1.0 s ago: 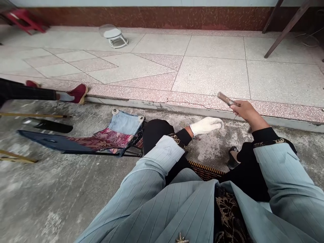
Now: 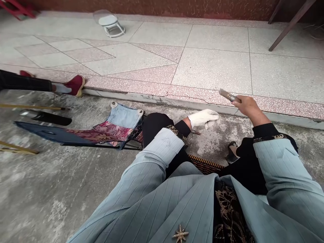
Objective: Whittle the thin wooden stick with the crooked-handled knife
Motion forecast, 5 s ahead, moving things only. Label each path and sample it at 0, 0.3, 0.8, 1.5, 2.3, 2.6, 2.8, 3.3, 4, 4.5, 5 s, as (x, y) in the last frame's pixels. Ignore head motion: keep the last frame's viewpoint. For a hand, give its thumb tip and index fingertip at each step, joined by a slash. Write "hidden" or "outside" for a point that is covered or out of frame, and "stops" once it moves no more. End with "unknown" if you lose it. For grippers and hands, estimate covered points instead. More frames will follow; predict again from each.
crooked wooden knife handle with metal band: (238, 101) (237, 120) (237, 102) (235, 107) (233, 125) (234, 103) (238, 100) (229, 124) (228, 129) (240, 100) (226, 129)
left hand: (221, 117)/(219, 124) (219, 116)/(214, 121) (219, 115)/(218, 118) (218, 114)/(218, 117) (213, 112)/(212, 114) (216, 116)/(215, 120) (220, 125)/(218, 126) (213, 111)/(213, 114) (218, 124)/(216, 125) (220, 119)/(219, 122) (215, 113)/(216, 114)
right hand: (233, 102)/(234, 102) (234, 125)/(233, 125) (233, 102)/(232, 105) (234, 110)/(229, 110) (232, 130)/(231, 130) (231, 105)/(230, 108) (234, 103)/(235, 105) (230, 129)/(226, 130) (227, 132)/(228, 133) (233, 100)/(236, 104) (226, 131)/(224, 128)

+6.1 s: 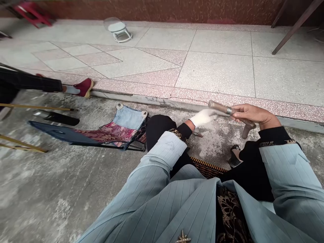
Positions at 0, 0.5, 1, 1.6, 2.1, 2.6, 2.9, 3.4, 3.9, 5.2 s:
crooked wooden knife handle with metal band: (233, 112) (233, 122) (234, 106) (239, 110) (241, 104) (226, 127) (228, 107) (231, 127) (231, 109) (232, 117)
right hand: (232, 117)/(230, 119) (231, 127)/(230, 125) (234, 109)/(232, 110) (235, 113)/(235, 112) (239, 109)/(232, 107) (226, 129)/(222, 129) (225, 108)/(222, 110) (228, 129)/(225, 128) (229, 112)/(224, 107) (228, 120)/(225, 117)

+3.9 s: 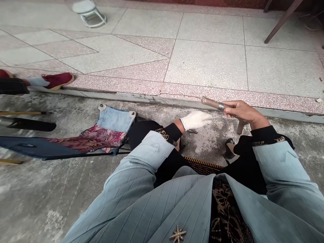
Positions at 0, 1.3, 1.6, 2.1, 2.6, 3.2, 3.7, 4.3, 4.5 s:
crooked wooden knife handle with metal band: (225, 108) (226, 114) (226, 127) (236, 97) (233, 100) (230, 104) (232, 122) (230, 115) (224, 117)
left hand: (211, 121)/(208, 122) (215, 123)/(212, 126) (213, 123)/(212, 125) (214, 115)/(215, 120) (210, 116)/(210, 119) (218, 124)/(215, 127) (216, 117)/(215, 121) (210, 118)/(213, 116) (211, 116)/(212, 115)
right hand: (224, 111)/(218, 106) (222, 118)/(219, 114) (228, 133)/(218, 130) (232, 96)/(229, 95) unknown

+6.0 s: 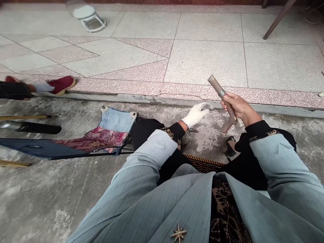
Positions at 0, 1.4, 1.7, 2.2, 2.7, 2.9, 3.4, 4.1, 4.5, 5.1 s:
crooked wooden knife handle with metal band: (225, 99) (222, 100) (222, 101) (219, 101) (221, 119) (221, 122) (225, 104) (225, 103) (232, 90) (220, 122)
small thin curved pale piece: (208, 106) (204, 103) (205, 106) (207, 109) (209, 111) (209, 113) (208, 110) (210, 110) (212, 109) (207, 106)
left hand: (209, 111)/(213, 108) (207, 105)/(205, 106) (208, 107)/(205, 106) (205, 110)/(205, 108) (212, 116)/(211, 116) (211, 115)/(212, 115) (212, 114)/(211, 115) (213, 114)/(212, 117) (215, 111)/(215, 115) (209, 110)/(209, 113)
right hand: (222, 96)/(220, 94) (220, 97)/(220, 97) (219, 97)/(219, 98) (215, 98)/(214, 96) (219, 123)/(216, 122) (220, 128)/(212, 127) (221, 106)/(223, 108) (224, 109)/(219, 107) (227, 89)/(226, 85) (221, 127)/(218, 126)

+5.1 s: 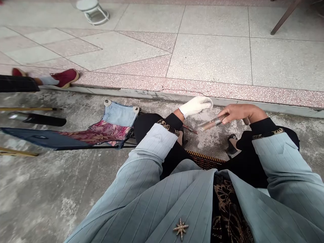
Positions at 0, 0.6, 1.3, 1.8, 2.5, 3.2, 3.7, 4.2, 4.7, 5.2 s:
crooked wooden knife handle with metal band: (223, 119) (234, 108) (233, 93) (238, 105) (234, 95) (224, 109) (233, 98) (221, 119) (229, 100) (230, 101)
small thin curved pale piece: (210, 103) (215, 112) (214, 108) hidden hidden hidden (217, 111) (209, 101) hidden hidden
left hand: (212, 106)/(212, 109) (219, 113)/(217, 118) (216, 108)/(218, 112) (214, 109)/(216, 110) (218, 115)/(218, 119) (215, 110)/(215, 112) (221, 115)/(219, 118) (210, 104)/(211, 108) (220, 119)/(217, 121) (214, 114)/(213, 116)
right hand: (224, 124)/(221, 123) (225, 114)/(224, 113) (229, 96)/(225, 91) (231, 108)/(231, 106) (229, 98)/(229, 99) (223, 115)/(222, 115) (229, 101)/(231, 100) (221, 124)/(221, 124) (226, 105)/(226, 102) unknown

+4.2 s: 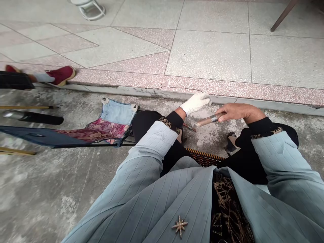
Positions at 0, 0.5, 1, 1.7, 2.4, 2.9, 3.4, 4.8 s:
crooked wooden knife handle with metal band: (220, 116) (228, 98) (229, 99) (229, 100) (232, 91) (228, 107) (231, 93) (230, 96)
small thin curved pale piece: (208, 99) hidden hidden hidden (214, 106) (214, 106) (214, 106) (216, 109)
left hand: (209, 101)/(210, 105) (219, 116)/(216, 118) (213, 111)/(212, 113) (216, 114)/(215, 115) (216, 108)/(216, 112) (214, 110)/(215, 112) (216, 108)/(215, 113) (219, 113)/(216, 116)
right hand: (220, 121)/(220, 121) (225, 102)/(225, 99) unknown

